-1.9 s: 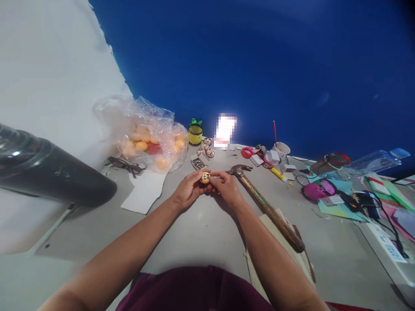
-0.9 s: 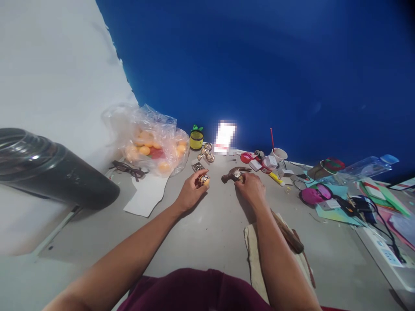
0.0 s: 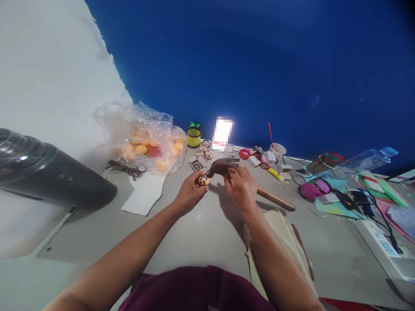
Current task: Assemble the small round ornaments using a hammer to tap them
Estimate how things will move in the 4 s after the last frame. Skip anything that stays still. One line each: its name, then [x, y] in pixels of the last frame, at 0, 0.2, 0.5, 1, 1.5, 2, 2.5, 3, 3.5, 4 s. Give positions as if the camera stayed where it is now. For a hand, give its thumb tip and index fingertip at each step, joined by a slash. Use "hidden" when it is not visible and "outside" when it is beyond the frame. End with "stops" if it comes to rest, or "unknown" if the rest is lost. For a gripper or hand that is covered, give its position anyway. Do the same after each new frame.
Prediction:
claw hammer with wooden handle: [258, 191] [257, 192] [258, 193] [262, 194] [259, 195] [268, 205] [268, 211] [261, 207] stops
left hand: [208, 187]/[209, 176] [210, 188]/[210, 179] [211, 186]/[210, 181] [208, 188]/[210, 179] [207, 189]/[207, 181] [211, 188]/[208, 180] [203, 184]/[202, 174] [197, 167]/[198, 169] stops
right hand: [227, 174]/[225, 172] [225, 175]/[224, 173] [226, 174]/[225, 171] [227, 173]/[226, 171] [226, 175]/[225, 171] [235, 176]/[237, 167] [238, 177]/[240, 174] [213, 180]/[212, 183] stops

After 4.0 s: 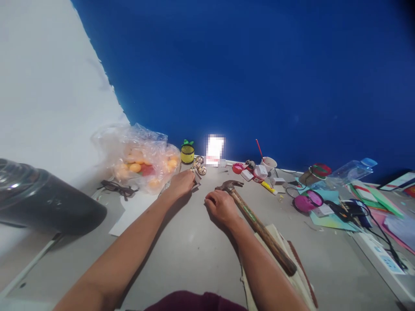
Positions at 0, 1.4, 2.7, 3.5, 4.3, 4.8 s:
small round yellow ornament with metal filigree: hidden hidden hidden [197, 207] [199, 196] [199, 195]
left hand: [192, 184]/[192, 188] [202, 185]/[200, 189] [204, 195]/[201, 199] [202, 193]/[201, 203] [206, 198]/[202, 192] [207, 201]/[200, 193]
right hand: [207, 200]/[206, 202] [206, 201]/[204, 202] [202, 198]/[202, 199] [199, 192]/[201, 192] [208, 190]/[210, 191] [208, 191]/[210, 191]

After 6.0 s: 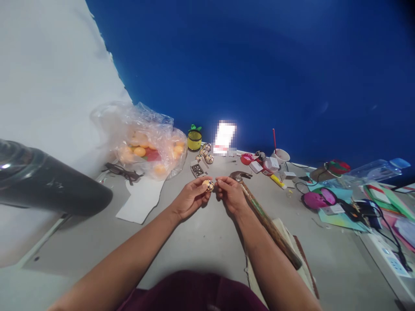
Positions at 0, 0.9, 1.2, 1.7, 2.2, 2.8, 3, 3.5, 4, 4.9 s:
left hand: [209, 185]/[211, 179] [209, 191]/[204, 183] [210, 190]/[206, 184] [209, 193]/[209, 187] [212, 192]/[209, 188] [208, 193]/[206, 189] [204, 195]/[205, 191] [202, 194]/[204, 191] [205, 195]/[205, 192] [209, 189]/[209, 186]
right hand: [216, 181]/[217, 181] [213, 184]/[215, 183] [209, 190]/[210, 188] [206, 193]/[208, 192] [205, 194]/[207, 194] [203, 195]/[207, 195] [203, 195]/[206, 196] [205, 194]/[205, 197] [204, 194]/[206, 196] [216, 182]/[216, 185]

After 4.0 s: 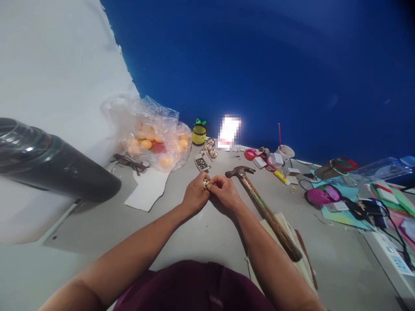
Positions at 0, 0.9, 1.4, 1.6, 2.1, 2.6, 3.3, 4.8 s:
claw hammer with wooden handle: [264, 209] [264, 209] [272, 215] [273, 216] [267, 206] [262, 205] [263, 203] [265, 206]
left hand: [208, 187]/[208, 185] [213, 181]/[213, 179] [209, 180]/[208, 179] [208, 172]/[207, 177] [210, 181]/[209, 172] [208, 184]/[209, 176] [208, 184]/[211, 177] [213, 184]/[209, 172]
right hand: [207, 186]/[209, 188] [219, 175]/[220, 178] [240, 176]/[243, 174] [239, 179]/[246, 177] [236, 178]/[241, 173] [225, 177]/[228, 172] [227, 177]/[229, 170] [227, 176]/[230, 168]

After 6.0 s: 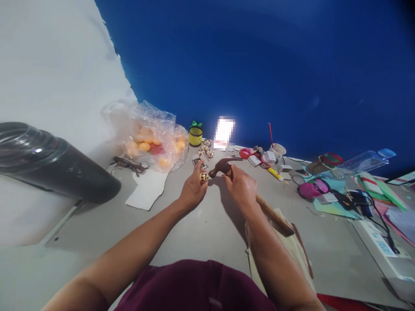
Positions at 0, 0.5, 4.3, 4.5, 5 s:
small round yellow ornament with metal filigree: [204, 177] [203, 176] [196, 171] [203, 175] [205, 176]
left hand: [205, 183]/[203, 162] [209, 180]/[208, 173] [204, 176]/[202, 168] [208, 180]/[207, 170] [210, 182]/[209, 172]
right hand: [225, 176]/[227, 172] [234, 176]/[236, 174] [206, 169]/[207, 171] [211, 179]/[214, 181] [216, 179]/[217, 178]

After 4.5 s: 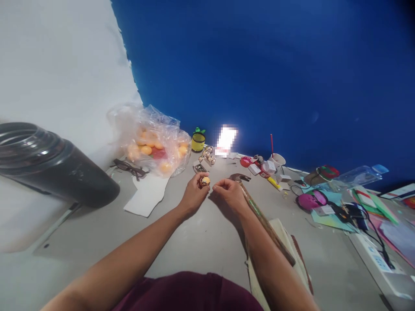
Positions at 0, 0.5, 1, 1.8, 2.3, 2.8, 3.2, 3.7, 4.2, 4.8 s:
small round yellow ornament with metal filigree: [205, 181] [207, 183] [208, 185] [211, 185] stops
left hand: [210, 187]/[209, 176] [212, 189]/[211, 179] [214, 191]/[213, 180] [217, 192]/[214, 181] [215, 183]/[214, 182] [214, 181]/[213, 182] [215, 182]/[215, 182] [215, 183]/[215, 182] [212, 178]/[213, 180] [213, 181]/[215, 184]

